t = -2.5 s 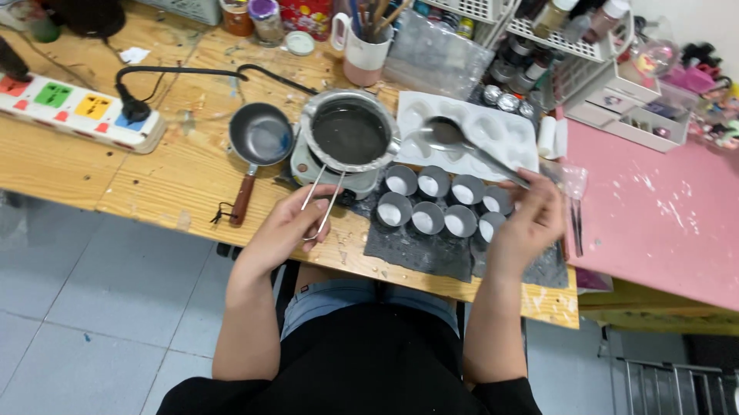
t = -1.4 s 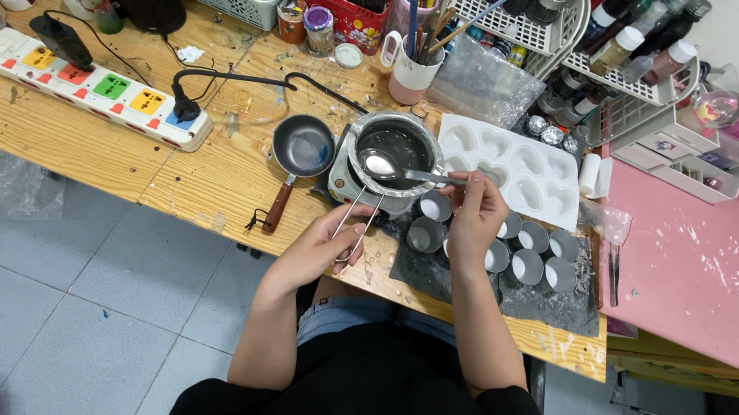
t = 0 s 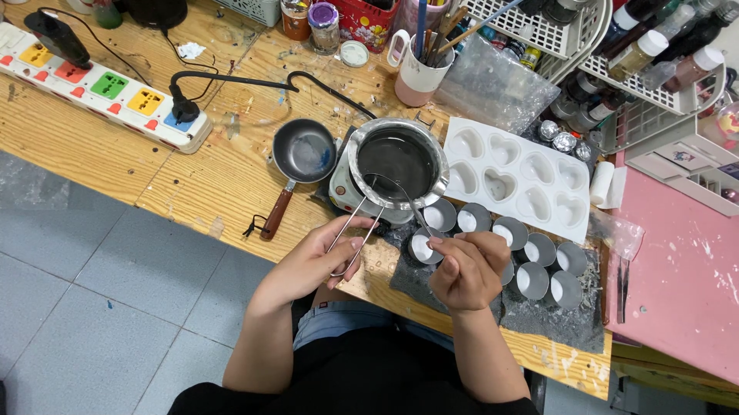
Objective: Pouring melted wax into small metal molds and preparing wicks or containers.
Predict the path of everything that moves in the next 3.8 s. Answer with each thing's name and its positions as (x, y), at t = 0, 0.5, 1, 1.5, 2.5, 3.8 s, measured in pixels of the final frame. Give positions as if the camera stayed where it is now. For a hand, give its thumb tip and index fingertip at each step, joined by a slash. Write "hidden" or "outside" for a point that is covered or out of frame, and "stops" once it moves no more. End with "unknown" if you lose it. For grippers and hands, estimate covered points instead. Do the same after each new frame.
metal spoon: (411, 207) (412, 209) (412, 211) (422, 212) (435, 201) (426, 202)
right hand: (445, 248)/(439, 243) (440, 253)/(437, 244) (441, 254)/(437, 246) (468, 228)/(452, 221) (511, 211)/(486, 210) (495, 206)/(468, 208)

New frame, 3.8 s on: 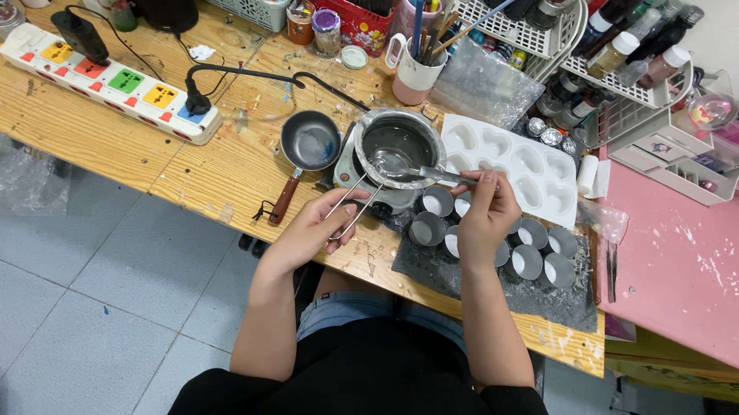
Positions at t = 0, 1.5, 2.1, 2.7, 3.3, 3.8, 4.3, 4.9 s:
steel melting pot with wire handle: (400, 149) (397, 148) (397, 147) (398, 147) (399, 144) (398, 141) (402, 141) (393, 134)
metal spoon: (427, 173) (415, 191) (414, 191) (430, 172) (616, 253) (607, 239) (442, 141) (417, 157)
right hand: (490, 172)/(465, 178) (442, 228)/(436, 222) (439, 233)/(434, 224) (493, 175)/(468, 177) (674, 313)/(648, 294) (657, 289)/(635, 275) (459, 156)/(455, 152) (473, 150)/(451, 156)

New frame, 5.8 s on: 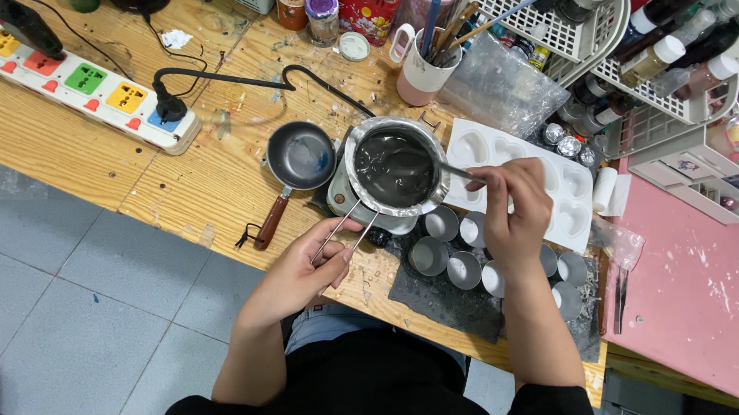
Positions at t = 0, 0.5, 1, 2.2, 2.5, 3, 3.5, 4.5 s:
metal spoon: (445, 167) (425, 193) (430, 186) (441, 177) (424, 190) (438, 177) (420, 178) (426, 191)
right hand: (487, 172)/(472, 172) (476, 181)/(456, 190) (501, 183)/(475, 186) (467, 183)/(460, 182) (479, 180)/(455, 187) (502, 180)/(478, 181) (469, 173)/(449, 172) (483, 175)/(461, 184)

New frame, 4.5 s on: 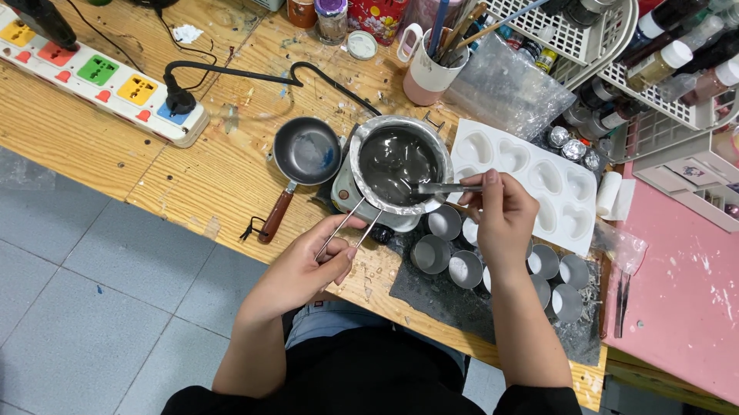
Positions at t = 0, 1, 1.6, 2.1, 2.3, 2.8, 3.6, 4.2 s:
metal spoon: (431, 188) (428, 190) (416, 212) (408, 222) (407, 223) (405, 225) (407, 225) (433, 188)
right hand: (488, 173)/(466, 182) (496, 196)/(471, 198) (454, 246)/(449, 246) (433, 265)/(426, 257) (424, 272)/(423, 260) (416, 282)/(419, 263) (420, 279)/(420, 263) (512, 183)/(481, 188)

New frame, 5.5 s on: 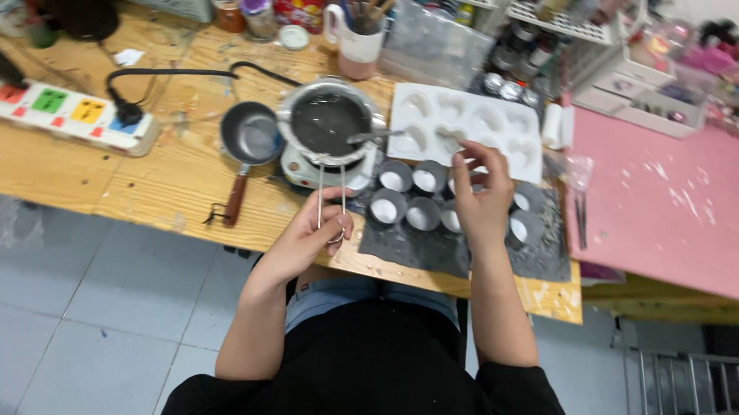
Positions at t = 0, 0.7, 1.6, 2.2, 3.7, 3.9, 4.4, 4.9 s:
metal tweezers: (581, 220) (579, 220) (373, 164) (455, 174) (578, 216) (580, 216) (582, 221) (573, 213)
left hand: (344, 218)/(353, 195) (380, 214)/(378, 185) (380, 222)/(385, 195) (381, 224)/(386, 196) (382, 224)/(387, 199) (382, 224)/(389, 199) (381, 224)/(388, 199) (362, 205)/(373, 216)
right hand: (455, 159)/(462, 144) (577, 233)/(584, 237) (392, 172)/(393, 159) (477, 185)/(481, 181) (584, 226)/(582, 222) (587, 228)/(583, 222) (586, 228)/(586, 221) (599, 228)/(593, 223)

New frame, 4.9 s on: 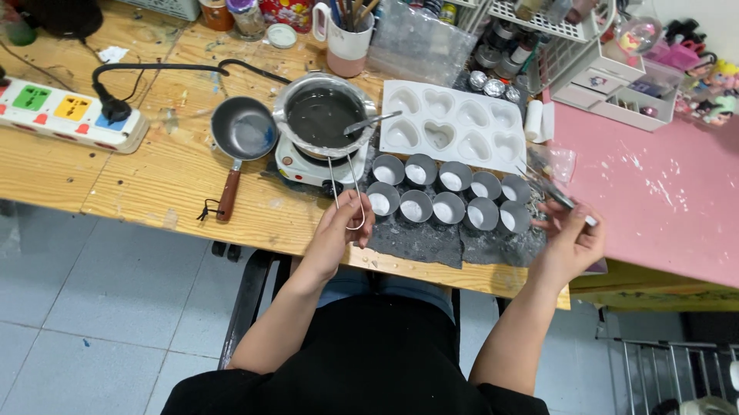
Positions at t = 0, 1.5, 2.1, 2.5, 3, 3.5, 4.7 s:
steel melting pot with wire handle: (324, 115) (337, 115) (338, 112) (339, 101) stops
metal tweezers: (558, 196) (572, 203) (589, 199) stops
white silicone heart mold: (454, 127) (454, 127) (454, 127) (458, 118) (463, 116) (454, 110) (456, 99)
left hand: (355, 200)/(366, 210) (320, 195)/(319, 222) (321, 192)/(324, 222) (371, 247)/(384, 249) (451, 142)/(442, 137) (438, 109)/(432, 117) (439, 113)/(436, 117)
right hand: (583, 209)/(577, 205) (570, 216)/(577, 220) (497, 159)/(499, 149) (438, 150)/(441, 142) (449, 128)/(452, 126) (450, 117)/(453, 109) (457, 102)/(453, 101)

